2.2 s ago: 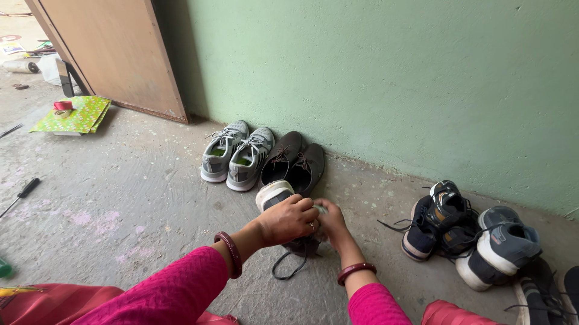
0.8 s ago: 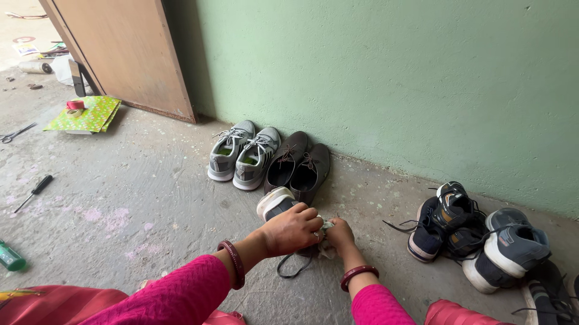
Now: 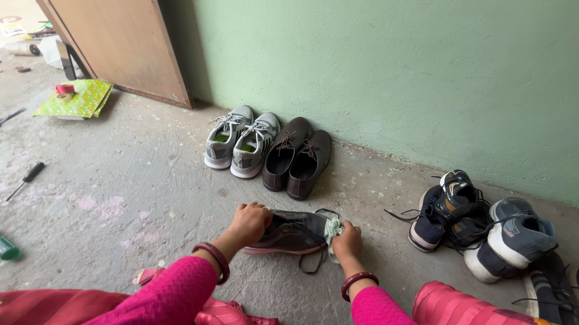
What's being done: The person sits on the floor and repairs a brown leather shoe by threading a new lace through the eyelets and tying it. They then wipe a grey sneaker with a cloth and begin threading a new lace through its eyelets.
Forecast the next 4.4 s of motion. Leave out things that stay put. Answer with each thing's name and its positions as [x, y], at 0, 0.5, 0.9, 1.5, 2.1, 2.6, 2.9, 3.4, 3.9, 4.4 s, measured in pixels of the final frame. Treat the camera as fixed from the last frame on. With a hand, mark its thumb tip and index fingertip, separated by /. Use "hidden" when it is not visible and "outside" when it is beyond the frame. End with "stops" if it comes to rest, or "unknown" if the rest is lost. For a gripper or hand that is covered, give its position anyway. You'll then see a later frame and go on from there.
dark grey sneaker: [286, 233] [281, 233] [283, 234] [280, 234] [291, 222] [284, 190] [306, 167] [312, 155] [322, 157] [308, 157]
pale green cloth: [333, 234] [318, 212] [283, 189] [298, 204] [330, 186] [320, 177] [320, 173] [346, 149] [385, 144] [312, 149]
dark shoelace: [312, 262] [312, 262] [312, 262] [312, 262] [289, 260] [298, 246] [313, 231] [302, 143] [310, 216] [314, 225]
left hand: [266, 219]/[271, 219] [272, 214]/[261, 215] [265, 217]/[267, 216] [265, 214]/[271, 221] [278, 203]/[278, 211] [273, 177]/[275, 188] [292, 160]/[297, 164] [293, 143]/[307, 148] [326, 146]/[326, 152] [333, 175]/[331, 166]
right hand: [339, 235]/[342, 224] [323, 215]/[331, 203] [291, 192]/[288, 179] [306, 204]/[301, 192] [342, 189]/[346, 177] [334, 183]/[333, 167] [325, 183]/[322, 165] [354, 154]/[362, 136] [388, 143]/[401, 126] [327, 158]/[318, 139]

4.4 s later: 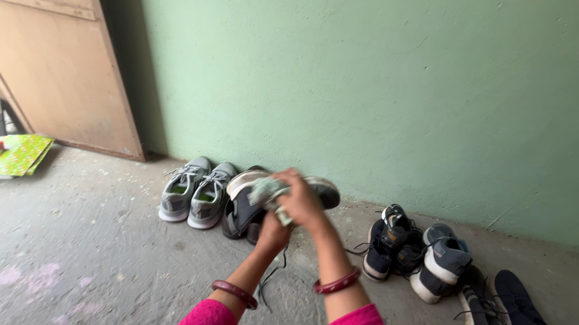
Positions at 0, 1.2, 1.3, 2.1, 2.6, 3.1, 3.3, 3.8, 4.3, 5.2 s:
dark grey sneaker: [267, 200] [280, 200] [279, 201] [269, 169] [274, 166] [268, 164] [267, 171] [274, 207] [262, 211] [252, 218]
pale green cloth: [270, 194] [323, 183] [289, 189] [269, 199] [291, 192] [304, 202] [274, 190] [306, 240] [301, 283] [301, 283]
dark shoelace: [275, 269] [274, 260] [274, 260] [259, 165] [261, 169] [258, 161] [262, 168] [280, 245] [272, 250] [269, 265]
left hand: [291, 216]/[289, 207] [288, 191]/[290, 195] [274, 182]/[282, 187] [248, 168]/[253, 166] [248, 168]/[258, 164] [238, 164]/[256, 154] [238, 176]/[256, 168] [257, 207]/[267, 207] [252, 220]/[256, 217] [247, 224]/[251, 227]
right hand: [285, 202]/[275, 184] [329, 192]/[329, 174] [295, 197]/[286, 184] [275, 209]/[269, 198] [296, 194]/[297, 183] [311, 207]/[317, 196] [282, 197]/[282, 189] [310, 242]/[312, 223] [278, 218]/[279, 223] [259, 229]/[264, 230]

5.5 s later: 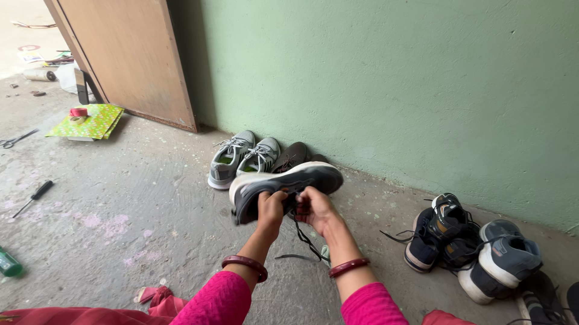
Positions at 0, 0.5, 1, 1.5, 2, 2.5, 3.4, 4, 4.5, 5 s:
dark grey sneaker: [286, 186] [294, 175] [289, 170] [277, 162] [271, 167] [263, 171] [267, 190] [281, 211] [284, 240] [276, 252]
dark shoelace: [302, 233] [304, 220] [289, 200] [295, 165] [301, 163] [303, 168] [411, 187] [294, 209] [313, 198] [296, 200]
left hand: [282, 193]/[285, 194] [286, 179]/[291, 178] [280, 172]/[285, 170] [269, 161]/[273, 158] [265, 164]/[269, 165] [261, 166]/[262, 164] [255, 180]/[260, 178] [276, 198]/[281, 201] [282, 226]/[281, 228] [275, 201]/[273, 197]
right hand: [298, 192]/[299, 198] [303, 178]/[305, 191] [302, 172]/[306, 182] [308, 163]/[309, 175] [330, 157]/[328, 166] [327, 164]/[338, 167] [345, 169]/[357, 160] [296, 195]/[298, 198] [327, 169]/[326, 178] [312, 159]/[313, 167]

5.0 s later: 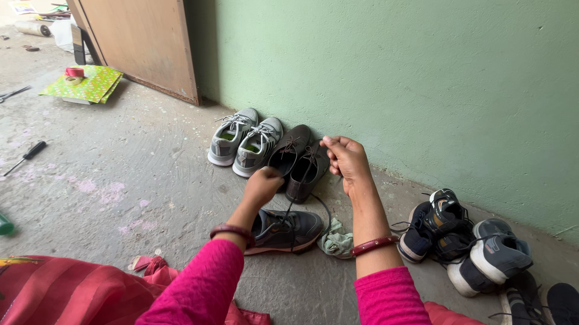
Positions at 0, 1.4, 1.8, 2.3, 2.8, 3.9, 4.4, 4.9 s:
dark grey sneaker: [279, 231] [274, 230] [269, 230] [267, 230] [268, 230] [258, 226] [264, 232] [279, 238]
dark shoelace: [303, 181] [277, 211] [275, 210] [275, 211] [278, 209] [214, 162] [219, 172] [259, 221]
left hand: [281, 180]/[279, 177] [267, 210]/[270, 209] [267, 205]/[266, 204] [268, 209]/[268, 208] [274, 207]/[271, 205] [147, 111]/[155, 109] [168, 104]/[174, 107] [282, 133]/[283, 134]
right hand: [325, 140]/[324, 148] [280, 211]/[281, 211] [275, 216]/[277, 217] [274, 214]/[276, 217] [273, 212]/[281, 209] [271, 231]/[281, 207] [279, 223]/[289, 208] [301, 194]/[303, 188]

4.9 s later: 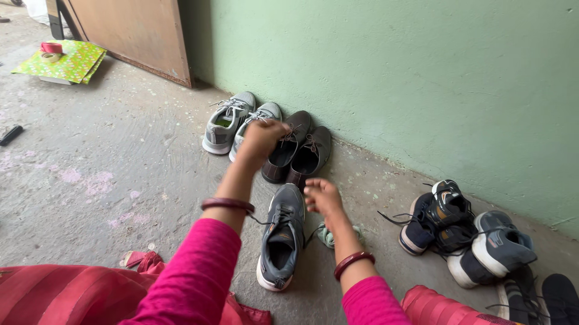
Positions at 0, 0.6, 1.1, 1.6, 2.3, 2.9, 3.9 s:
dark shoelace: [262, 220] [294, 226] stops
left hand: [287, 126]/[288, 127] [283, 231]/[289, 224] [291, 231]/[293, 227] [296, 225]/[296, 224] [274, 231]/[277, 217] [283, 226]/[286, 224] [288, 226]/[289, 223]
right hand: [305, 191]/[307, 185] [302, 230]/[302, 227] [303, 231]/[301, 227] [303, 231]/[300, 228] [316, 220]/[315, 221] [290, 236]/[297, 224] [305, 233]/[302, 226]

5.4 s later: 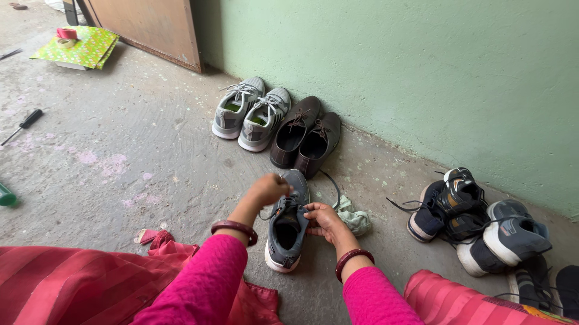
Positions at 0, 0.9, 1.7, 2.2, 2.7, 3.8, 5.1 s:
dark shoelace: [284, 202] [297, 207] [297, 207] [260, 212] [266, 214] [273, 175] [251, 204]
left hand: [292, 189]/[286, 193] [291, 205]/[288, 210] [291, 209]/[288, 213] [245, 180]/[246, 181] [255, 171]/[249, 163] [270, 64]/[276, 78] [287, 202]/[289, 205]
right hand: [306, 214]/[303, 208] [305, 214]/[301, 208] [306, 214]/[301, 209] [308, 205]/[310, 201] [316, 190]/[318, 181] [290, 188]/[291, 184] [304, 210]/[302, 207]

